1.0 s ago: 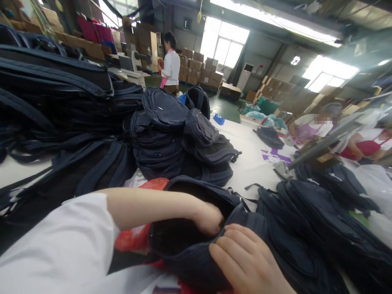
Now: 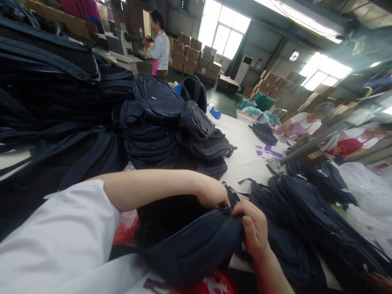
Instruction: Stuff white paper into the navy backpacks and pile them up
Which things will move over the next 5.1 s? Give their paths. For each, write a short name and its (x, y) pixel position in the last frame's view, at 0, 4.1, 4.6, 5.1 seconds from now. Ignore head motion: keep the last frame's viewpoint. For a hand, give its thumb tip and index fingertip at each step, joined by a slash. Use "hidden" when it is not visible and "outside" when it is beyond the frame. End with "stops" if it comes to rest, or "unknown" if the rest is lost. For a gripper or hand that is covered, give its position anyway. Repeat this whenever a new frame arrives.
navy backpack: (190, 237) (290, 188) stops
navy backpack: (197, 121) (197, 121) (220, 192) (230, 204)
left hand: (218, 210)/(217, 217) (203, 217)/(205, 217) (197, 222)/(198, 222) (213, 224)/(218, 209)
right hand: (246, 216)/(235, 220) (217, 230)/(211, 238) (218, 236)/(210, 244) (247, 245)/(246, 246)

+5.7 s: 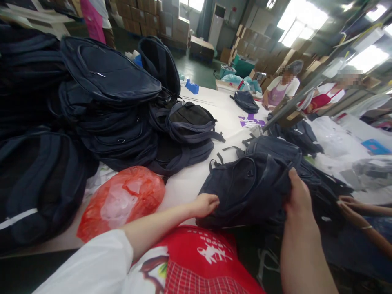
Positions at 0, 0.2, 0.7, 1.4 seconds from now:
navy backpack: (246, 189) (241, 189) (248, 186) (232, 192)
left hand: (217, 204)/(216, 210) (213, 220)/(216, 216) (226, 209)/(220, 213) (239, 181)/(230, 190)
right hand: (285, 167)/(278, 168) (279, 167)/(277, 169) (301, 172)/(306, 171) (230, 214)/(229, 209)

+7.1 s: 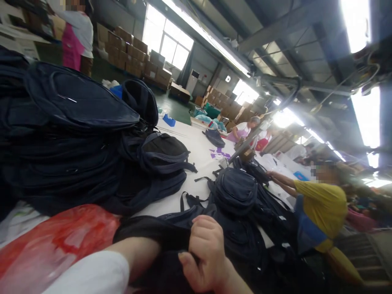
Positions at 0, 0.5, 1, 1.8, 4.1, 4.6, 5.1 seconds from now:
navy backpack: (175, 249) (186, 252) (185, 259) (185, 254) (247, 187) stops
navy backpack: (164, 154) (164, 154) (164, 154) (164, 154) (164, 154) (174, 169) (189, 193)
right hand: (186, 252)/(198, 260) (214, 233)/(209, 242) (217, 231)/(209, 236) (224, 211)/(216, 219) unknown

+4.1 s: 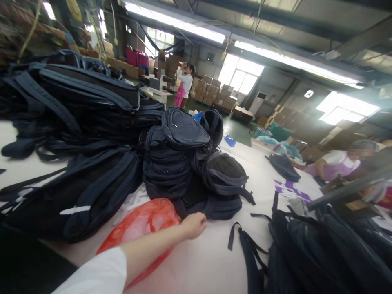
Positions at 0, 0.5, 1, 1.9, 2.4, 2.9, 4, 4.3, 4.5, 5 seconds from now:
navy backpack: (225, 174) (235, 194) (255, 234) (265, 285) outside outside (278, 272) (271, 267) (271, 266) (274, 286)

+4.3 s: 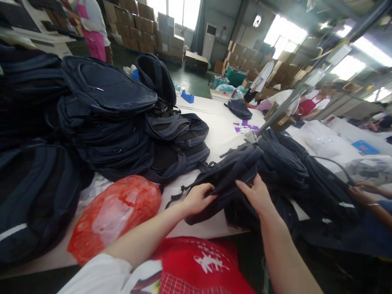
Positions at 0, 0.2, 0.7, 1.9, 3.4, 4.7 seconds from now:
navy backpack: (224, 181) (224, 181) (228, 190) (214, 183) (194, 204) (205, 203)
left hand: (215, 197)/(215, 195) (216, 196)/(215, 194) (227, 237)/(226, 200) (218, 189)/(214, 183) (172, 227)/(179, 210) (201, 202)/(200, 198)
right hand: (237, 181)/(243, 169) (241, 180)/(245, 172) (259, 185)/(252, 180) (219, 191)/(220, 183) (238, 165)/(239, 166) (207, 203)/(203, 201)

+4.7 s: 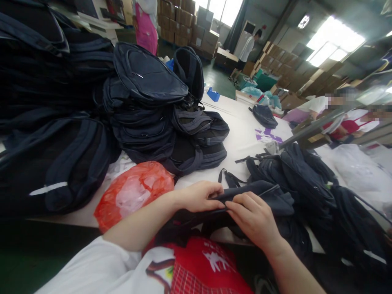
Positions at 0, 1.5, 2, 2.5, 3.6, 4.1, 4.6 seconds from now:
navy backpack: (227, 208) hidden hidden (232, 198) (227, 208) (234, 207) (233, 200)
crumpled white paper: hidden hidden (125, 186) (146, 230) hidden hidden hidden
left hand: (223, 207)/(221, 202) (151, 189)/(151, 189) (125, 181)/(125, 183) (142, 240)/(166, 209) unknown

